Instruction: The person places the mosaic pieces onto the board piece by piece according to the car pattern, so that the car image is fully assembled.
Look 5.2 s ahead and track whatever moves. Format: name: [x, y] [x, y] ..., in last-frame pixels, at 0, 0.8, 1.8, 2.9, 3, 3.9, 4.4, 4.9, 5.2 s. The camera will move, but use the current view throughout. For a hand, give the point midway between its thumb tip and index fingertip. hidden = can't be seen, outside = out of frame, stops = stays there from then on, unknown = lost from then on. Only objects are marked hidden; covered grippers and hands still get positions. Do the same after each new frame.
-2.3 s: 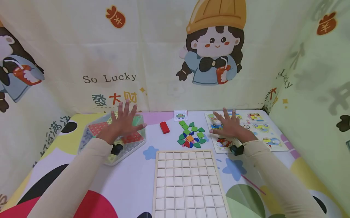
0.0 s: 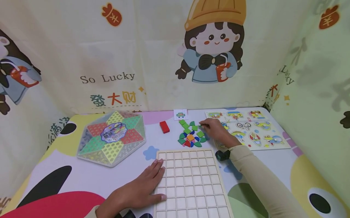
dark green quarter-circle tile: [202, 127] [204, 125] [188, 140] [178, 165] [178, 165] [179, 172] stops
right hand: [201, 125] [204, 124] [188, 141] [177, 166] [177, 168] [177, 174] [178, 174] [177, 174] [178, 171]

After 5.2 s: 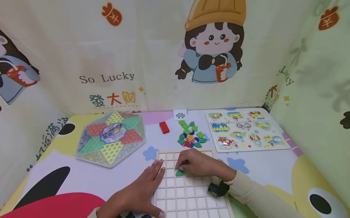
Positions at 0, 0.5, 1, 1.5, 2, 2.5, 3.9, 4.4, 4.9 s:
light green square tile: [200, 134] [200, 134] [200, 134] [200, 134] [200, 134] [200, 134] [200, 131] [194, 141] [191, 147]
right hand: [178, 171] [182, 157] [193, 142] [203, 133] [200, 133] [199, 135] [201, 131] [195, 141] [192, 147]

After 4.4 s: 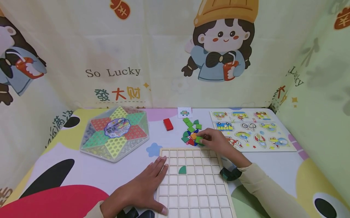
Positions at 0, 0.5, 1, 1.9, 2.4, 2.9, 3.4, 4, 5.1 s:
light green square tile: [199, 139] [195, 146] [192, 158] [190, 170] stops
right hand: [199, 139] [196, 146] [192, 158] [188, 169] [188, 169] [190, 164] [198, 151] [208, 141] [206, 141]

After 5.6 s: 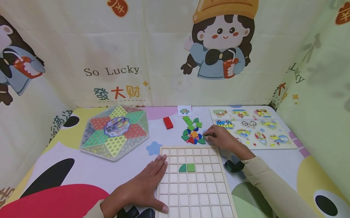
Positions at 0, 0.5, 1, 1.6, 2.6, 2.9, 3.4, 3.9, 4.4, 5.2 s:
dark green quarter-circle tile: [207, 136] [207, 134] [207, 134] [206, 138] [200, 156] [199, 163] [199, 167] stops
right hand: [205, 137] [207, 134] [208, 134] [206, 138] [200, 157] [199, 164] [198, 169] [197, 169] [197, 168] [198, 156]

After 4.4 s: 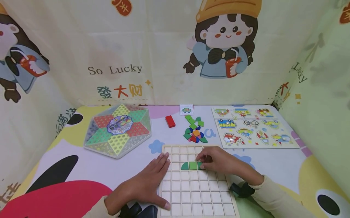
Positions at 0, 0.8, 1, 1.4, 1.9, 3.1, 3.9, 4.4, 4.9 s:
dark green quarter-circle tile: [204, 140] [204, 140] [204, 140] [204, 140] [203, 140] [203, 138] [198, 139] [188, 150] [180, 164]
right hand: [199, 166] [200, 154] [202, 149] [205, 142] [204, 141] [203, 138] [199, 139] [189, 150] [180, 164]

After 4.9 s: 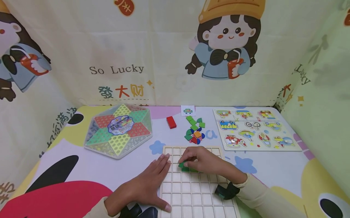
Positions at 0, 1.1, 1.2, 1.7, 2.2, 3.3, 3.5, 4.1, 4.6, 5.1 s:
dark green quarter-circle tile: [182, 165] [176, 179] stops
right hand: [181, 166] [174, 180] [174, 180] [176, 178] [180, 167] [203, 131] [204, 127] [205, 122] [204, 124] [202, 125]

